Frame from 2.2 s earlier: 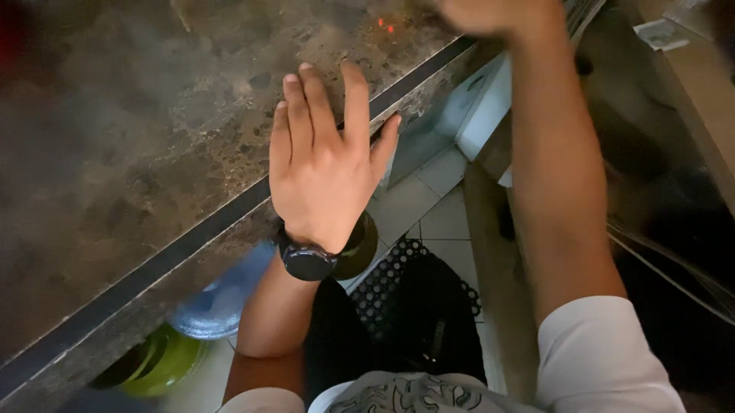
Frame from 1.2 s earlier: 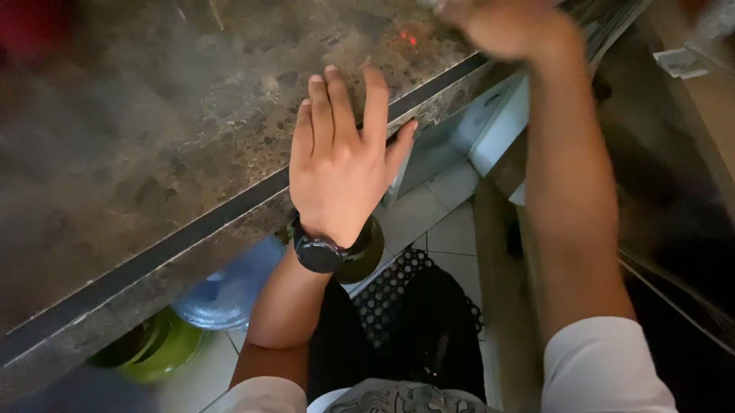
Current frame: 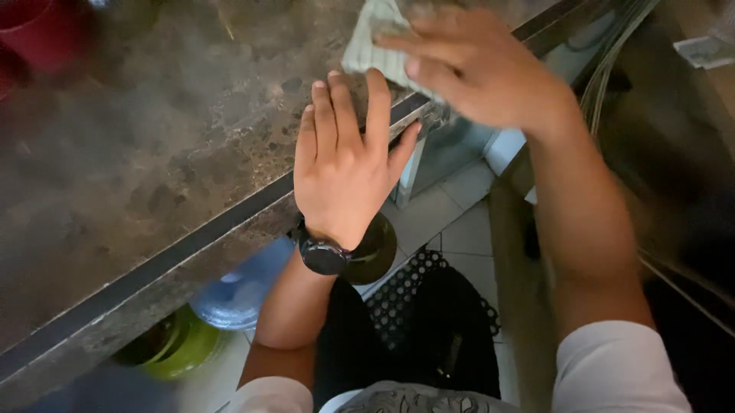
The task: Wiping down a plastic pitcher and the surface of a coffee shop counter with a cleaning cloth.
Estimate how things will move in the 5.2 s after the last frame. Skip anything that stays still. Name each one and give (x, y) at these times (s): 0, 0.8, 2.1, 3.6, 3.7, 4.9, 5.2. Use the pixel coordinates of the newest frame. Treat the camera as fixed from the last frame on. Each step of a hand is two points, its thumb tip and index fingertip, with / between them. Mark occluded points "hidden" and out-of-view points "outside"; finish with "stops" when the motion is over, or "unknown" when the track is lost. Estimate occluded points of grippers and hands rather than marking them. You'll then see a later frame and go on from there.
pale green checked cleaning cloth: (381, 44) outside outside outside outside outside outside
right hand: (417, 54)/(383, 28) outside outside (558, 1)/outside outside outside (444, 3)/outside

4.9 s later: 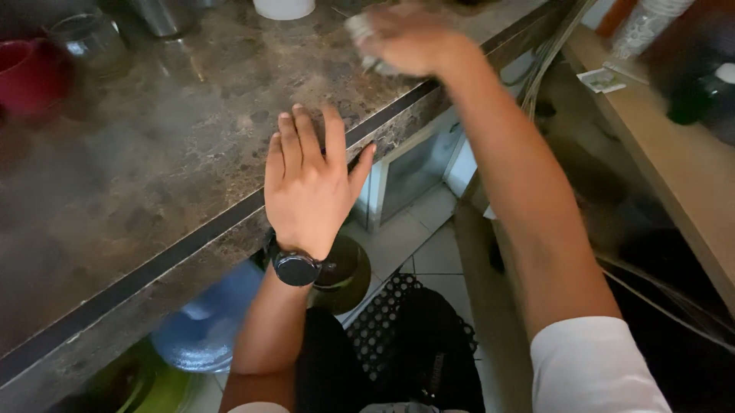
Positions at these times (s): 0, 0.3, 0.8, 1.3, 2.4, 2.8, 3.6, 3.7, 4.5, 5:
pale green checked cleaning cloth: (369, 44) (387, 53) (359, 80) (373, 85) (412, 95) (408, 119) (406, 134) (433, 115) (432, 120) (438, 112)
left hand: (364, 137)/(319, 103) (364, 138)/(320, 103) (368, 134)/(322, 98) (377, 136)/(323, 95) (372, 131)/(314, 91) (376, 129)/(317, 89) (376, 129)/(326, 94) (376, 128)/(326, 93) (378, 132)/(329, 99) (376, 135)/(327, 102)
right hand: (365, 44)/(370, 24) (388, 57)/(377, 23) (370, 77)/(352, 45) (380, 92)/(358, 53) (394, 132)/(421, 82) (390, 146)/(407, 111) (398, 145)/(408, 115) (421, 130)/(435, 102) (426, 127)/(451, 89) (434, 111)/(447, 84)

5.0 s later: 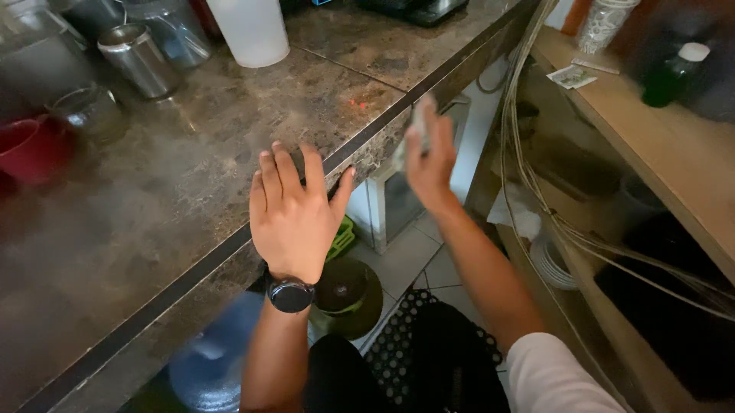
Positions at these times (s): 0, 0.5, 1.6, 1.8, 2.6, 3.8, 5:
pale green checked cleaning cloth: (415, 132) (394, 149) (440, 113) (391, 156) (341, 85) (330, 106) (328, 96)
left hand: (352, 166)/(300, 145) (352, 166)/(300, 145) (348, 174)/(296, 152) (345, 176)/(293, 155) (338, 173)/(289, 158) (339, 173)/(284, 158) (334, 171)/(281, 158)
right hand: (411, 131)/(419, 104) (387, 152)/(397, 130) (438, 111)/(444, 95) (388, 157)/(395, 140) (323, 103)/(339, 64) (319, 102)/(310, 90) (322, 90)/(315, 70)

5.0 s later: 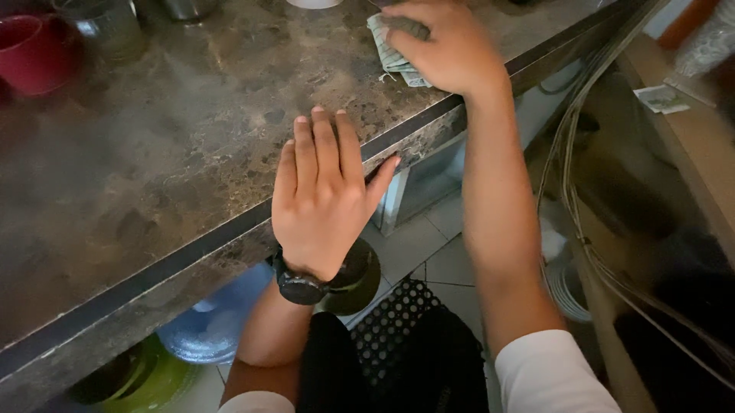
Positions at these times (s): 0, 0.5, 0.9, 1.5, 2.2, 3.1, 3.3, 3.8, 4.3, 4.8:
left hand: (390, 142)/(332, 110) (392, 141)/(335, 107) (401, 147)/(347, 103) (393, 140)/(345, 104) (392, 141)/(356, 91) (390, 143)/(338, 110) stops
right hand: (396, 39)/(393, 12) (398, 32)/(396, 6) (392, 35)/(395, 11) (397, 35)/(397, 6) (397, 35)/(395, 10) (393, 74)/(392, 22) (396, 49)/(390, 24) (404, 25)/(388, 25) (405, 67)/(385, 27) (401, 79)/(387, 28)

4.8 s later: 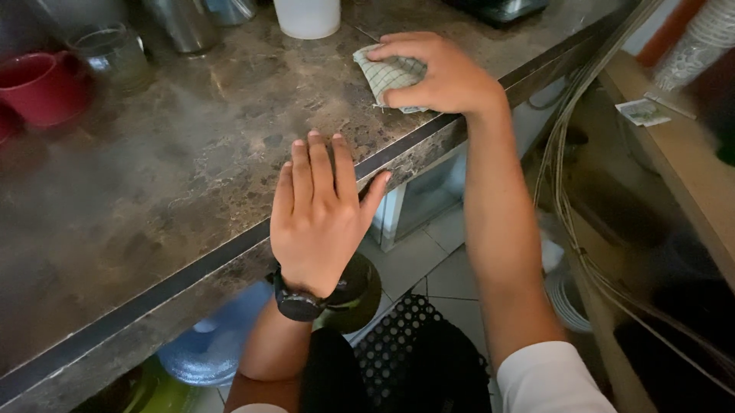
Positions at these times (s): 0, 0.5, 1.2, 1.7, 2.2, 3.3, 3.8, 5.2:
pale green checked cleaning cloth: (389, 76) (388, 75) (380, 83) (390, 86) (409, 65) (413, 66) (412, 70) (417, 47)
right hand: (391, 103)/(375, 57) (387, 101)/(375, 57) (382, 99)/(359, 62) (389, 98)/(376, 55) (402, 62)/(408, 30) (415, 83)/(410, 34) (413, 80)/(406, 37) (404, 61)/(418, 35)

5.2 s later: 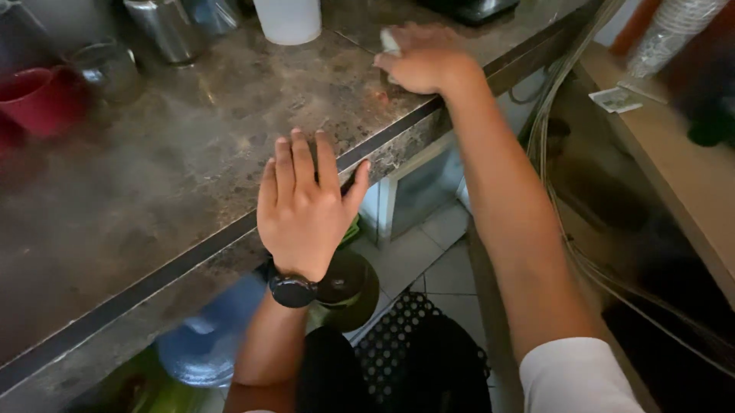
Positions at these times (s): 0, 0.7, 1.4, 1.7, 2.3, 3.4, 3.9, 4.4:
pale green checked cleaning cloth: (392, 46) (348, 111) (415, 59) (352, 107) (373, 51) (385, 57) (405, 53) (384, 72)
right hand: (380, 59)/(391, 35) (347, 120)/(331, 83) (401, 67)/(402, 36) (353, 116)/(332, 82) (370, 65)/(373, 43) (376, 72)/(370, 35) (392, 68)/(388, 32) (377, 86)/(367, 49)

